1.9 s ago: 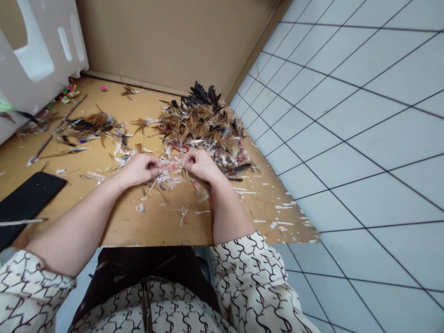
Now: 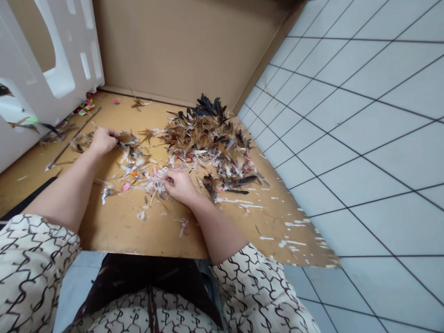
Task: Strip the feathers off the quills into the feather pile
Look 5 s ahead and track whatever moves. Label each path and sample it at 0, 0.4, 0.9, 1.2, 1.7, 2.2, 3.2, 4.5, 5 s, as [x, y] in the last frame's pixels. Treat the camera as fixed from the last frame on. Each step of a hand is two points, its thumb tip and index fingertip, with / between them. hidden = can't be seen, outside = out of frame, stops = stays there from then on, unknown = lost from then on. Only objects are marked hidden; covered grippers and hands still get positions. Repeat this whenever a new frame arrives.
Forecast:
clump of dark and brown feathers: [121, 142] [121, 151] [140, 157] [148, 162] [148, 161] [151, 166] [154, 166] [154, 160] [153, 159]
left hand: [118, 145]/[121, 139] [115, 143]/[120, 139] [140, 140]/[144, 138] [148, 149]/[155, 149] [156, 142]/[151, 150] [171, 162]/[163, 163] [170, 165]/[168, 160] [173, 168]/[166, 167] [170, 168]/[163, 167]
right hand: [165, 181]/[163, 185] [165, 181]/[163, 183] [161, 171]/[166, 157] [163, 171]/[163, 169] [170, 161]/[168, 166] [164, 165]/[164, 170] [165, 164]/[170, 171] [167, 166]/[171, 170] [161, 168]/[170, 172]

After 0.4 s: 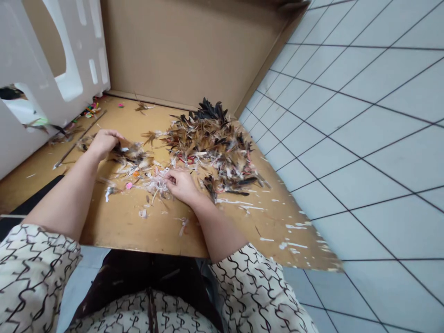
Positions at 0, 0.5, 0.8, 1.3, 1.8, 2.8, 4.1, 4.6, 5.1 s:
clump of dark and brown feathers: [125, 151] [144, 156] [151, 162] [150, 160] [154, 165] [157, 165] [156, 160] [156, 159] [145, 164]
fluffy tan feather tuft: hidden hidden hidden [171, 152] [169, 152] [170, 154] [168, 156] [167, 156] [161, 159]
left hand: [119, 143]/[124, 140] [144, 141]/[147, 139] [151, 149]/[157, 149] [159, 143]/[154, 151] [173, 161]/[165, 163] [172, 164]/[170, 159] [174, 167]/[168, 167] [171, 168]/[165, 167] [155, 162]/[150, 159]
right hand: [167, 181]/[164, 183] [163, 171]/[168, 158] [165, 170]/[165, 169] [172, 161]/[170, 166] [166, 164]/[166, 170] [167, 164]/[171, 171] [169, 166]/[173, 170] [164, 167]/[172, 172] [161, 168]/[165, 172]

